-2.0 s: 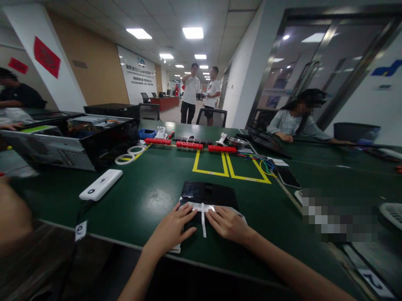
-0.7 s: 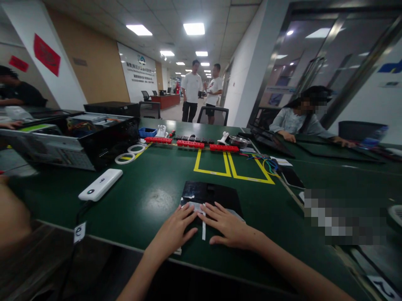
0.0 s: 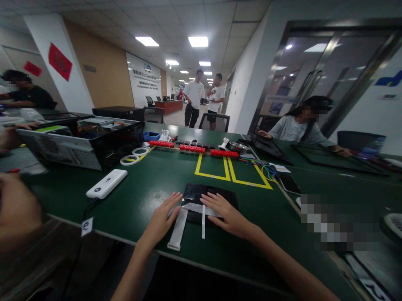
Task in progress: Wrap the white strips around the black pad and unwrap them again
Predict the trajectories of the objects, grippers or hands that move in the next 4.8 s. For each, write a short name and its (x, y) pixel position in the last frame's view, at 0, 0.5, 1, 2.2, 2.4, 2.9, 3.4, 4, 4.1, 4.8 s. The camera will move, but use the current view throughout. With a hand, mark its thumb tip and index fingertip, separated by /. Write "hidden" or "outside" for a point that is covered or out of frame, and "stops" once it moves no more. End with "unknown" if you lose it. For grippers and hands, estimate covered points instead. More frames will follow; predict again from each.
black pad: (209, 203) (210, 204) (248, 199) (268, 196) (268, 196) (269, 197) (267, 196) (253, 193) (242, 194) (204, 204)
white ribbon strips: (201, 209) (203, 209) (242, 201) (265, 181) (278, 182) stops
left hand: (180, 209)/(185, 197) (173, 211)/(178, 206) (175, 212)/(178, 206) (176, 215)/(179, 207) (176, 214)/(179, 207) (176, 215)/(179, 207) (176, 215)/(180, 207) (177, 215)/(180, 207) (177, 215)/(180, 207) (183, 221)/(187, 207)
right hand: (209, 220)/(199, 201) (207, 232)/(202, 197) (250, 217)/(239, 189) (295, 189)/(291, 187) (313, 191)/(313, 190) (269, 188)/(268, 187) (259, 194)/(261, 190) (251, 208)/(250, 189) (241, 210)/(239, 190) (214, 221)/(208, 199)

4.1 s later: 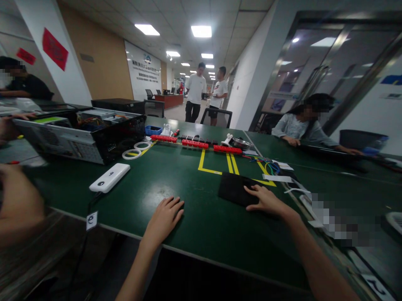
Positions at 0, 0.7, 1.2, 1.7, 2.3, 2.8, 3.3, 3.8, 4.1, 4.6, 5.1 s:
black pad: (246, 191) (209, 200) (212, 200) stops
white ribbon strips: (286, 181) (286, 181) (286, 181) (290, 182) (225, 189) (207, 204) (208, 203) (208, 203) (208, 203) (210, 206) (209, 206)
left hand: (182, 210)/(185, 203) (188, 216)/(192, 203) (189, 216)/(193, 203) (188, 216)/(193, 203) (182, 207)/(188, 196) (190, 215)/(196, 203) (209, 231)/(206, 207) (208, 229)/(205, 206) (207, 229)/(206, 206) (209, 228)/(206, 208) (175, 205)/(177, 198)
right hand: (246, 207)/(244, 187) (220, 218)/(214, 195) (301, 190)/(309, 190) (310, 191)/(306, 192) (237, 191)/(230, 189) (212, 210)/(207, 206) (211, 213)/(206, 208) (210, 221)/(202, 209) (218, 244)/(204, 209) (226, 241)/(208, 219) (214, 210)/(206, 198)

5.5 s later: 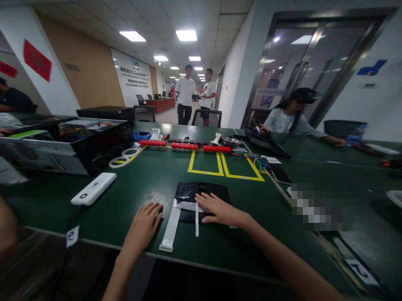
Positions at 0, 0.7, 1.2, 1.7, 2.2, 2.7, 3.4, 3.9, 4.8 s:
black pad: (203, 202) (261, 189) (263, 190) (263, 190) (263, 190) (254, 188) (205, 206) stops
white ribbon strips: (195, 207) (252, 190) (252, 188) (258, 179) (274, 171) stops
left hand: (161, 214)/(164, 206) (162, 215)/(164, 207) (162, 215)/(164, 206) (162, 215)/(164, 206) (162, 216)/(164, 207) (163, 216)/(165, 207) (178, 226)/(181, 205) stops
right hand: (203, 223)/(194, 200) (267, 203)/(255, 182) (264, 188)/(258, 187) (273, 182)/(270, 181) (287, 174)/(287, 169) (244, 193)/(248, 184) (191, 224)/(195, 199) (223, 188)/(218, 181) (287, 181)/(287, 183)

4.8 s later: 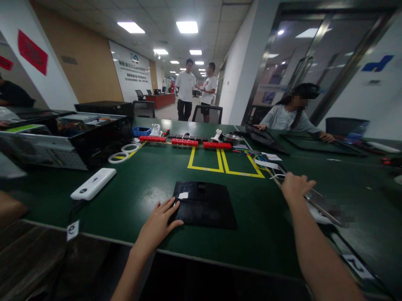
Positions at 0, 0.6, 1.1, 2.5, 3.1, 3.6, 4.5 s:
black pad: (202, 203) (202, 203) (202, 203) (202, 203) (202, 203) (202, 200) (244, 187)
white ribbon strips: (274, 168) (239, 151) (192, 208) (193, 205) (192, 206) (192, 206) (238, 191)
left hand: (181, 221)/(181, 203) (181, 221)/(180, 202) (171, 212)/(179, 200) (182, 222)/(189, 210) (181, 222)/(188, 210) (163, 206)/(169, 195) (159, 211)/(170, 202)
right hand: (287, 178)/(287, 180) (256, 165)/(252, 161) (206, 210)/(197, 207) (203, 214)/(193, 208) (222, 262)/(193, 226) (192, 216)/(186, 196) (250, 204)/(232, 183)

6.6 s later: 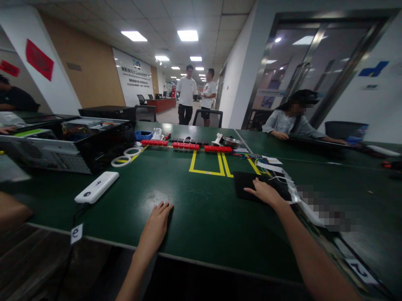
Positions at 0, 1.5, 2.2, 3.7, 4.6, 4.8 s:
black pad: (264, 188) (202, 204) stops
white ribbon strips: (278, 171) (278, 171) (267, 168) (192, 207) stops
left hand: (165, 213)/(173, 206) (180, 219)/(182, 206) (179, 219)/(181, 206) (181, 224)/(188, 210) (176, 218)/(183, 204) (167, 210)/(171, 200)
right hand: (245, 187)/(251, 184) (260, 176)/(265, 162) (283, 175)/(278, 166) (206, 215)/(191, 212) (216, 195)/(204, 191) (212, 191)/(204, 181)

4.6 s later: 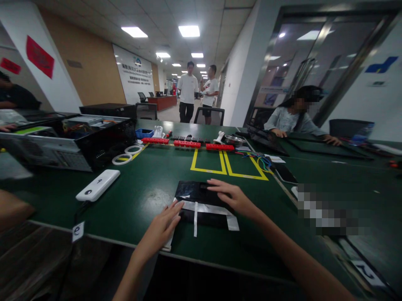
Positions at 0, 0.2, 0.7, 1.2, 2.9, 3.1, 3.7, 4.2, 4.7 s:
black pad: (203, 203) (203, 203) (206, 202) (242, 195) (269, 191) (269, 191) (245, 191) (204, 203) (204, 205)
white ribbon strips: (196, 207) (196, 207) (196, 206) (238, 197) (276, 175) stops
left hand: (178, 217)/(184, 203) (168, 209)/(172, 199) (166, 211)/(173, 204) (167, 212)/(173, 206) (168, 212)/(175, 206) (168, 213)/(175, 207) (170, 213)/(177, 207) (180, 222)/(185, 207) (180, 220)/(185, 209)
right hand: (218, 195)/(206, 190) (215, 190)/(206, 180) (196, 228)/(190, 199) (239, 199)/(231, 182) (291, 176)/(294, 170) unknown

